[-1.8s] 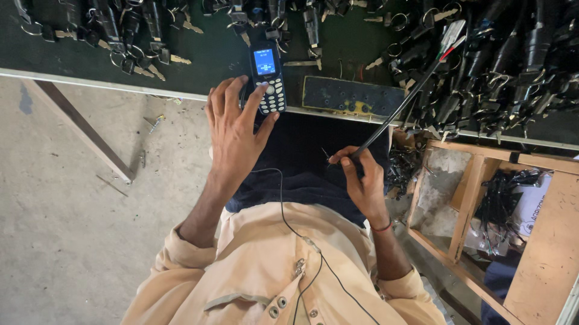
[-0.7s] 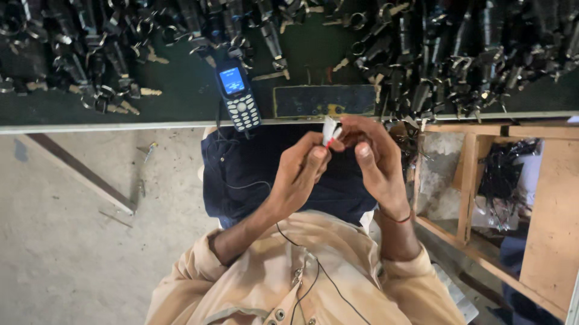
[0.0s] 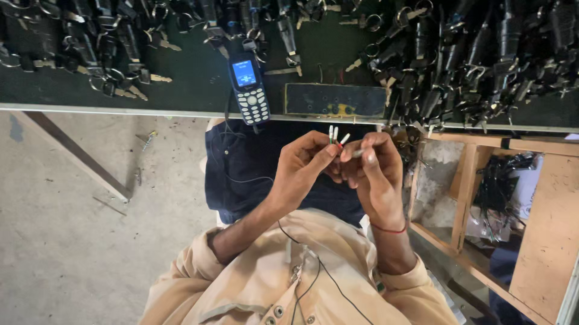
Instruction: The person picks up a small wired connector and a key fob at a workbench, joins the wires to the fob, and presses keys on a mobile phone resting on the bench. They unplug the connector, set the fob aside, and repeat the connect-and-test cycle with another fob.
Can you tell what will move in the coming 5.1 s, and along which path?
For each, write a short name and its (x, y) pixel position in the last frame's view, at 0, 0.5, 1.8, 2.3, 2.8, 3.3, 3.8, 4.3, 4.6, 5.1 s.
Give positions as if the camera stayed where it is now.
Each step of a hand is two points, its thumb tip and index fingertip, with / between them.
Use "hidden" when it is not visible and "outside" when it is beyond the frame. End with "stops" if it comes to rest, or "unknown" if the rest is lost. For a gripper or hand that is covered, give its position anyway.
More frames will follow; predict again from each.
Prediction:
black ignition switch with cable and white connector: (337, 149) (357, 161) (301, 156) (310, 145) (339, 140) (340, 141) (317, 140) (349, 139) (304, 142) (341, 137)
left hand: (333, 148)/(338, 151) (347, 158)/(352, 161) (194, 38)/(224, 60) (222, 60)/(238, 57) (344, 154)/(344, 126) (345, 157)/(358, 137) (324, 123)/(335, 121) (338, 151)/(345, 155) (277, 77)/(293, 78) (347, 166)/(352, 141)
right hand: (370, 152)/(366, 144) (373, 154)/(379, 147) (343, 171)/(316, 165) (356, 172)/(328, 151) (376, 169)/(342, 151) (365, 177)/(343, 151) (329, 168)/(324, 153) (375, 135)/(364, 125) (318, 189)/(305, 164) (362, 185)/(331, 157)

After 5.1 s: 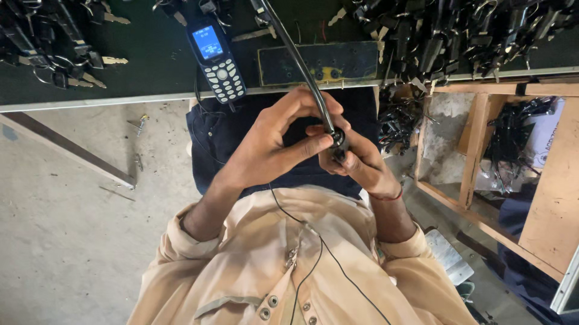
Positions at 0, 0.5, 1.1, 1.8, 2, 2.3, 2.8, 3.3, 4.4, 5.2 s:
black ignition switch with cable and white connector: (321, 107) (310, 97) (331, 116) (334, 129) (334, 132) (334, 134) (329, 133) (324, 132) (321, 130) (328, 132)
left hand: (328, 139)/(332, 110) (316, 127)/(323, 91) (323, 124)/(332, 113) (331, 126)/(335, 122) (331, 117)/(335, 120) (334, 113)/(332, 118) (331, 100)/(329, 107) (328, 96)/(326, 103) (328, 92)/(326, 95) (319, 97)/(314, 103)
right hand: (348, 157)/(315, 128) (319, 151)/(310, 125) (350, 104)/(352, 92) (361, 122)/(350, 113) (366, 121)/(354, 121) (349, 104)/(342, 106) (346, 96)/(341, 99) (344, 97)/(339, 100) (343, 94)/(341, 103) (328, 96)/(325, 99)

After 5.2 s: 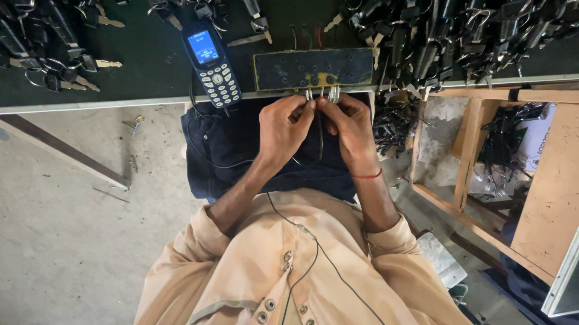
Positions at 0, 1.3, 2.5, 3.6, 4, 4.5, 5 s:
black ignition switch with cable and white connector: (321, 137) (316, 139) (308, 143) (289, 145) (279, 144) (277, 132) (277, 142)
black-headed keys on a ring: hidden hidden hidden hidden hidden (358, 166) (375, 170)
left hand: (313, 103)/(307, 109) (303, 103)/(298, 112) (305, 94)/(305, 103) (327, 183)/(343, 153) (331, 173)/(337, 161) (333, 165)/(333, 160) (340, 182)/(343, 173)
right hand: (322, 101)/(318, 105) (323, 102)/(318, 105) (294, 134)/(282, 118) (348, 170)/(346, 170) (364, 185)/(359, 173) (361, 171)/(362, 173) (403, 183)/(386, 167)

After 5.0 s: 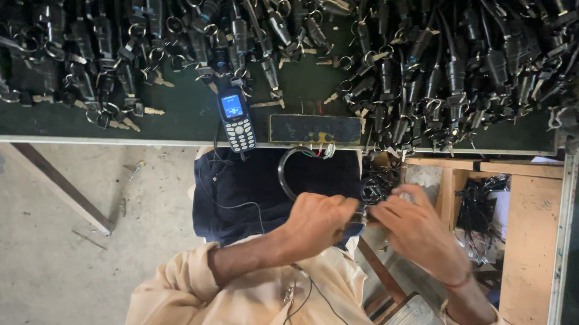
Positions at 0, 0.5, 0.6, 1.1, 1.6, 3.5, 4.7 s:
black ignition switch with cable and white connector: (285, 185) (325, 208) (318, 204) (307, 201) (291, 246) hidden hidden
black-headed keys on a ring: (367, 215) (421, 188) (376, 184) (338, 179) (350, 265) hidden hidden
left hand: (338, 223)/(341, 214) (350, 208)/(358, 188) (341, 203)/(347, 178) (324, 210)/(328, 185) (320, 289)/(321, 247) unknown
right hand: (392, 227)/(377, 212) (426, 200)/(437, 169) (372, 190)/(395, 162) (340, 191)/(353, 172) (472, 214)/(471, 182) (427, 185)/(423, 179) (353, 157)/(348, 151)

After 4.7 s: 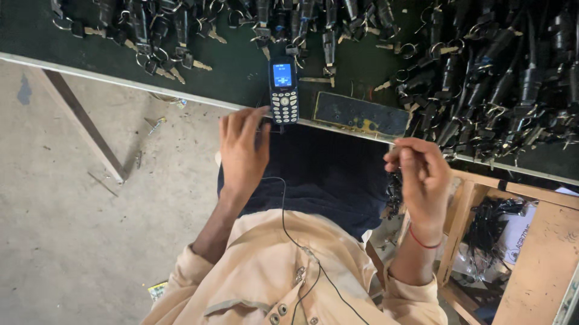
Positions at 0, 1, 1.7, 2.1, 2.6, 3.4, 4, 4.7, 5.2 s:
black keypad mobile phone: (283, 90) (283, 90) (283, 90) (278, 90) (268, 82) (270, 80) (277, 86) (270, 83) (274, 93)
left hand: (266, 126)/(265, 110) (264, 101)/(261, 98) (263, 108)/(260, 97) (259, 105)/(255, 99) (257, 103)/(252, 98) (248, 106)/(247, 91) (266, 90)/(257, 64) (256, 106)/(251, 81) (252, 103)/(248, 82)
right hand: (406, 150)/(401, 143) (364, 160)/(359, 151) (288, 125)/(320, 80) (267, 120)/(292, 63) (267, 114)/(286, 57) (390, 132)/(395, 105) (359, 162)/(357, 151) (264, 109)/(294, 55) (271, 119)/(298, 62)

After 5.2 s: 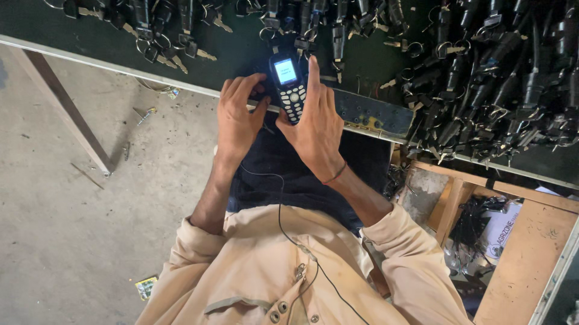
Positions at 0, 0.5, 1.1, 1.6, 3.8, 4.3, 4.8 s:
left hand: (264, 97)/(263, 76) (273, 32)/(257, 37) (264, 18)/(255, 11) (267, 93)/(262, 85) (342, 172)/(353, 162) (324, 166)/(332, 156) (364, 169)/(375, 138)

